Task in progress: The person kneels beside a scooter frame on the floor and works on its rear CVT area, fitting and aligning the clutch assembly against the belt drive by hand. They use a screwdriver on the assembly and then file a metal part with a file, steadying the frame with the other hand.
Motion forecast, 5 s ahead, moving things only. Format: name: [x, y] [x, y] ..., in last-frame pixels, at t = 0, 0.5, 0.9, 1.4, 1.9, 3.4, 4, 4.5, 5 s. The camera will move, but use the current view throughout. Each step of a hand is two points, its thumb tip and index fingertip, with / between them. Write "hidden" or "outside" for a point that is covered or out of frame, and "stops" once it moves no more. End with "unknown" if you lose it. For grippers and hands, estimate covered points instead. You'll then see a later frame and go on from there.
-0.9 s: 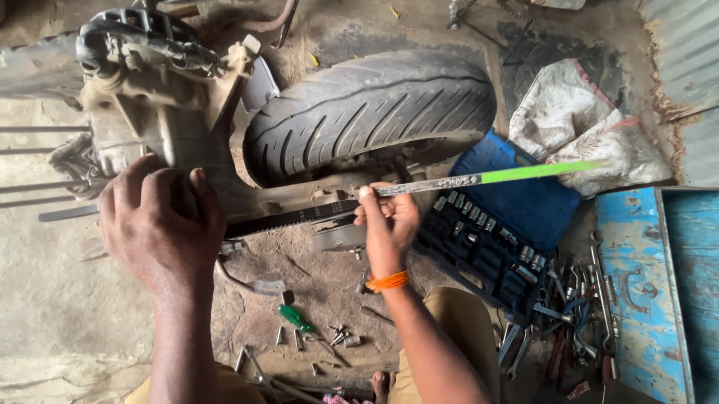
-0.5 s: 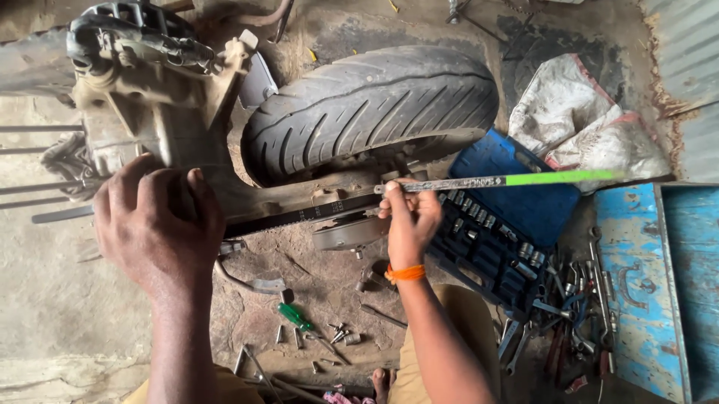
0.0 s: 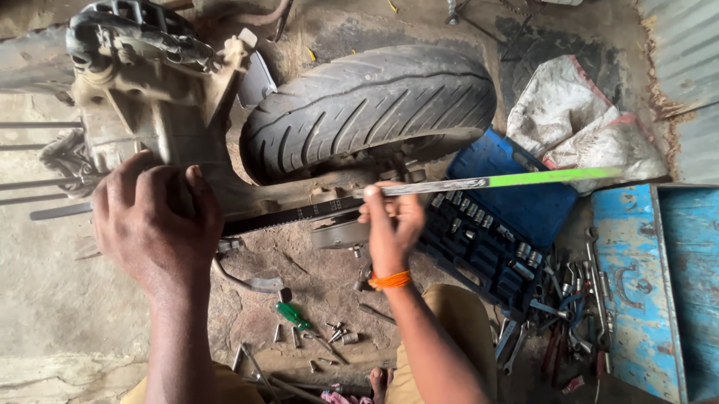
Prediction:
green and silver hacksaw blade: [494, 181] [490, 182] [489, 176] [478, 176] [491, 174] [484, 171] [479, 179] [492, 183] [508, 189]
right hand: [374, 189]/[378, 188] [375, 188]/[379, 189] [368, 187]/[371, 189] [370, 189]/[373, 190] [379, 181]/[380, 183] [364, 189]/[364, 185] [361, 188]/[360, 187] stops

